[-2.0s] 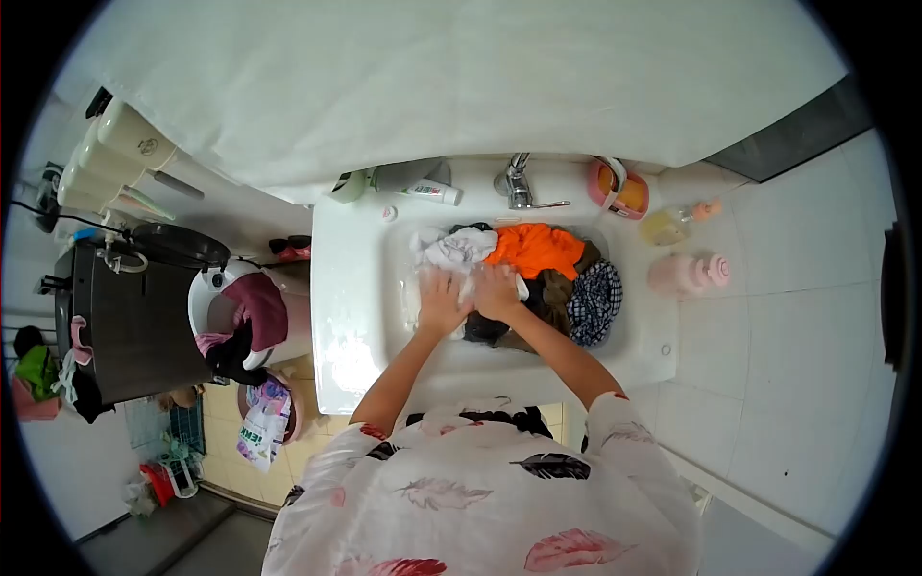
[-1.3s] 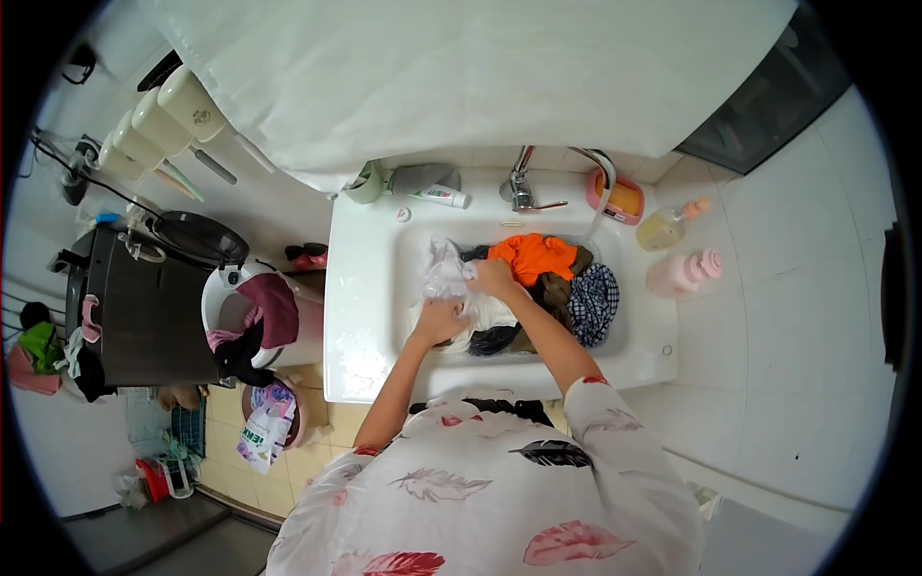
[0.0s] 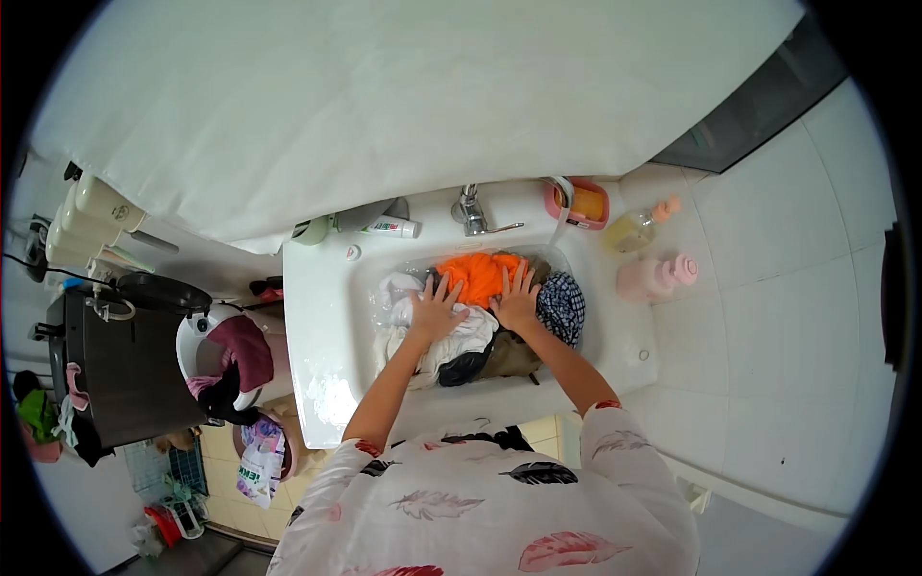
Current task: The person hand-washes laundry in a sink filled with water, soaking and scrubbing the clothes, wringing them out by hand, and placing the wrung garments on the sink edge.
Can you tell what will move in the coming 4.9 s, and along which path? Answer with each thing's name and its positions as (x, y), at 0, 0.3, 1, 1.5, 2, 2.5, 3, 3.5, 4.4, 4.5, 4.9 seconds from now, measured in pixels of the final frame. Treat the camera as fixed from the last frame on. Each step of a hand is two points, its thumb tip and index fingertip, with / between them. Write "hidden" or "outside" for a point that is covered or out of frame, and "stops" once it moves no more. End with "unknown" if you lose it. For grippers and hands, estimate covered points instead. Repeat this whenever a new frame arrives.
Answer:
cream white garment: (439, 343) (440, 337) (427, 346) (430, 331) (429, 342) (428, 332) (420, 329) (413, 335) (413, 335) (413, 335) (415, 343)
left hand: (465, 310)/(457, 282) (462, 302)/(457, 279) (473, 338)/(457, 304) (484, 333)/(464, 293) (482, 333)/(463, 295) (478, 324)/(462, 291) (478, 323)/(462, 291) (482, 306)/(485, 268) (492, 314)/(498, 277) (487, 319)/(490, 287) (426, 354)/(411, 315)
right hand: (490, 299)/(505, 266) (491, 296)/(508, 264) (530, 320)/(544, 298) (518, 305)/(528, 288) (521, 305)/(529, 290) (510, 313)/(529, 297) (508, 302)/(518, 290) (516, 283)/(524, 257) (504, 294)/(518, 267) (500, 296)/(514, 270) (438, 323)/(435, 297)

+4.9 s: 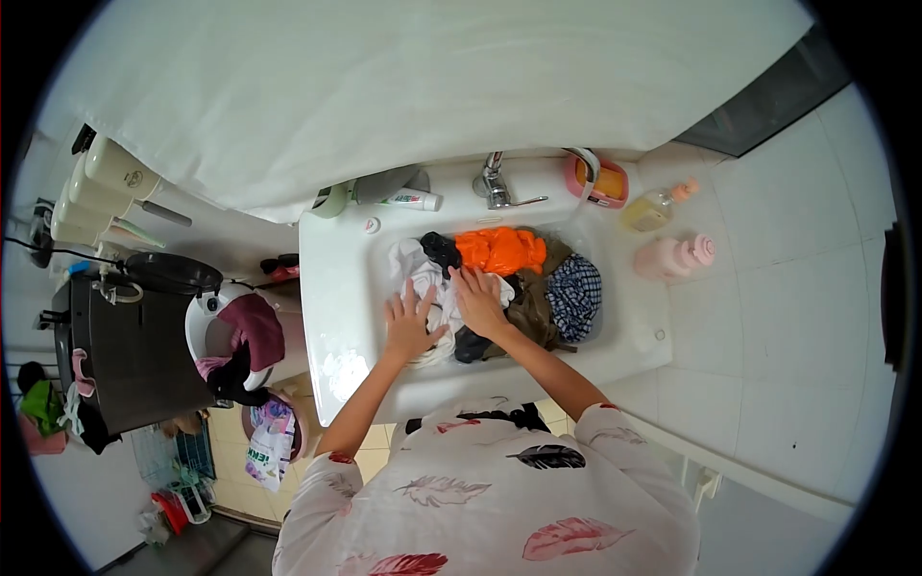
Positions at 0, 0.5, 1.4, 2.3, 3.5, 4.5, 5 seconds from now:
left hand: (446, 328)/(431, 288) (456, 312)/(439, 271) (489, 314)/(475, 283) (532, 323)/(506, 287) (498, 289)/(491, 255) (433, 287)/(426, 250) (443, 287)/(434, 256)
right hand: (459, 297)/(456, 270) (449, 293)/(452, 262) (558, 301)/(577, 275) (553, 263)/(557, 245) (501, 277)/(518, 243) (434, 276)/(431, 247) (442, 279)/(442, 255)

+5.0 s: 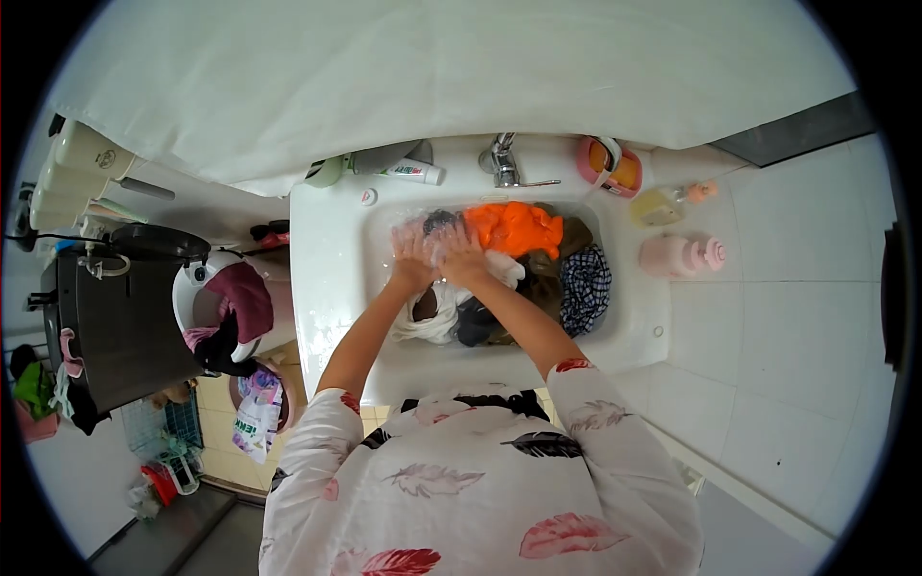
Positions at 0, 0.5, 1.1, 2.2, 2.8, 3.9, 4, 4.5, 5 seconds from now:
cream white garment: (439, 305) (442, 306) (459, 307) (448, 331) (456, 368) (440, 390) (437, 360) (424, 301) (431, 276)
left hand: (441, 264)/(434, 231) (431, 285)/(422, 257) (430, 282)/(423, 254) (429, 342)/(418, 296) (413, 319)/(411, 301) (386, 295)/(398, 282) (384, 295)/(393, 285) (424, 298)/(401, 276) (423, 266)/(410, 247)
right hand: (441, 256)/(442, 231) (432, 275)/(439, 241) (513, 207)/(507, 208) (448, 331)/(439, 312) (475, 316)/(483, 299) (465, 288)/(465, 276) (459, 281)/(461, 269) (434, 300)/(430, 267) (433, 266)/(427, 235)

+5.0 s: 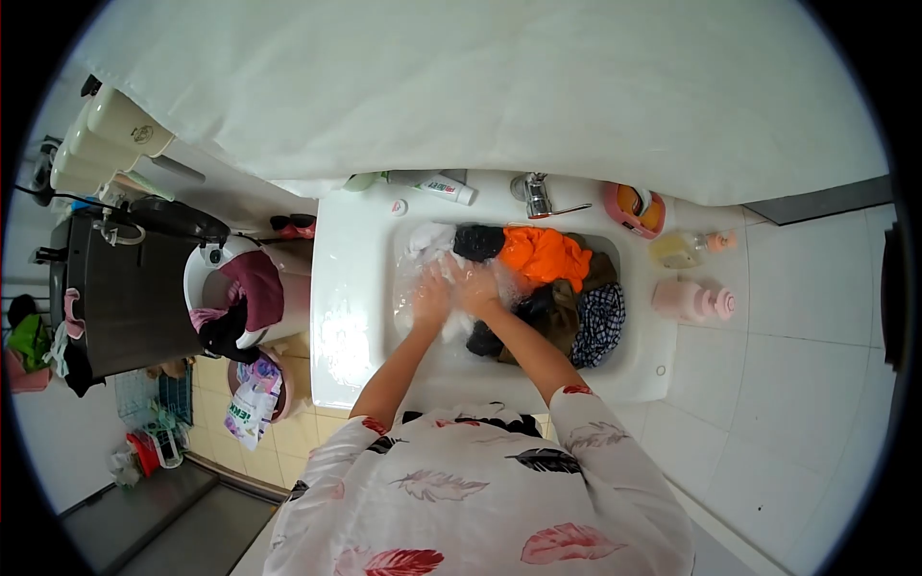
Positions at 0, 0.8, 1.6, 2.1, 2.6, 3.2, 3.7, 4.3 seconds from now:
cream white garment: (452, 295) (460, 317) (474, 370) (465, 356) (454, 304) (455, 293) (450, 299) (472, 302)
left hand: (442, 282)/(432, 262) (433, 311)/(423, 303) (393, 326)/(367, 320) (437, 334)/(422, 321) (449, 305)/(438, 280) (447, 278)/(452, 260) (442, 261)/(437, 255) (419, 288)/(416, 270)
right hand: (452, 283)/(450, 252) (509, 301)/(506, 295) (650, 299)/(645, 308) (524, 308)/(524, 303) (462, 312)/(468, 281) (462, 286)/(469, 278) (467, 294)/(478, 275) (537, 283)/(532, 261)

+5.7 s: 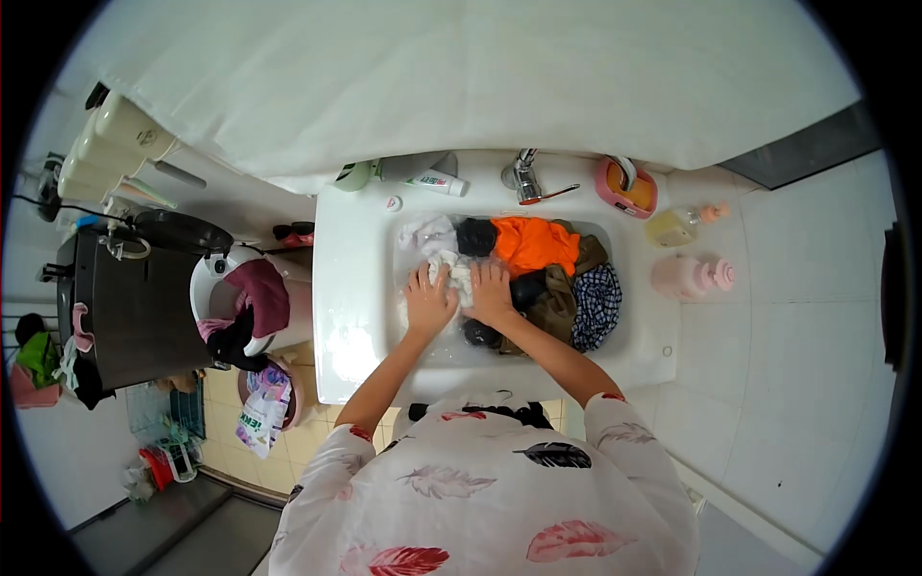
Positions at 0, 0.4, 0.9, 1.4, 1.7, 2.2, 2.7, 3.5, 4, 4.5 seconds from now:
cream white garment: (455, 282) (453, 289) (454, 292) (455, 310) (455, 304) (471, 309) (461, 315) (451, 283) (454, 286) (463, 295)
left hand: (451, 291)/(444, 265) (458, 274)/(447, 247) (456, 270)/(442, 251) (431, 306)/(417, 299) (415, 291)/(406, 278) (405, 274)/(409, 257) (429, 275)/(436, 264) (454, 276)/(445, 261) (454, 255)/(443, 257) (423, 282)/(429, 277)
right hand: (463, 310)/(473, 264) (469, 278)/(476, 270) (475, 283)/(480, 262) (491, 320)/(498, 290) (509, 313)/(514, 293) (558, 288)/(557, 256) (495, 315)/(478, 276) (459, 280)/(466, 260) (457, 265)/(468, 266) (518, 301)/(509, 264)

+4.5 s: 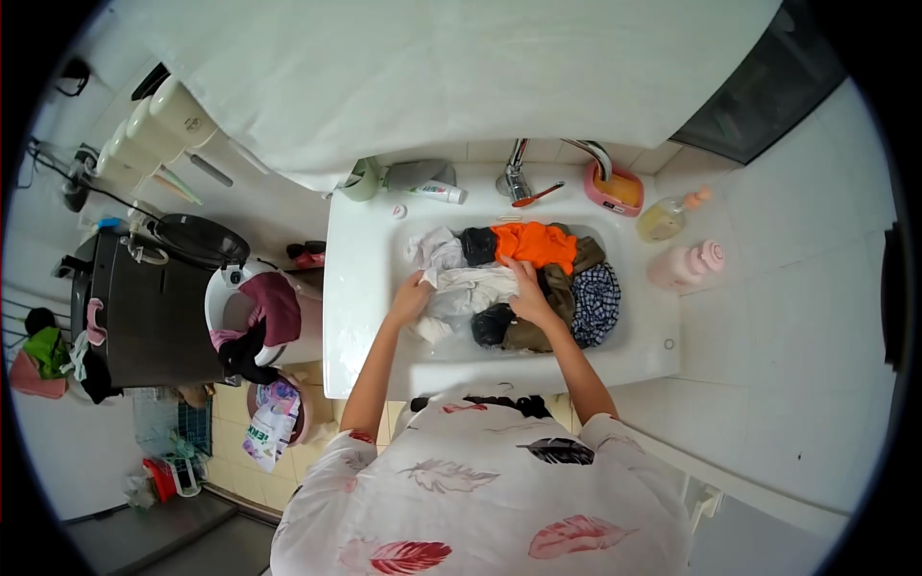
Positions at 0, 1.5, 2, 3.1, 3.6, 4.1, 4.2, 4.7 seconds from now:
cream white garment: (464, 292) (454, 304) (453, 296) (471, 302) (463, 278) (449, 272) (452, 280) (452, 298)
left hand: (427, 282)/(432, 280) (439, 285)/(430, 287) (452, 282)/(441, 274) (440, 291)/(437, 291) (415, 257)/(415, 252) (385, 231)/(397, 212) (404, 238)/(412, 221) (443, 283)/(439, 267)
right hand: (515, 294)/(505, 258) (471, 295)/(474, 262) (455, 286)/(459, 274) (493, 300)/(494, 290) (525, 255)/(518, 242) (505, 218)/(496, 191) (490, 234)/(480, 209) (455, 301)/(457, 271)

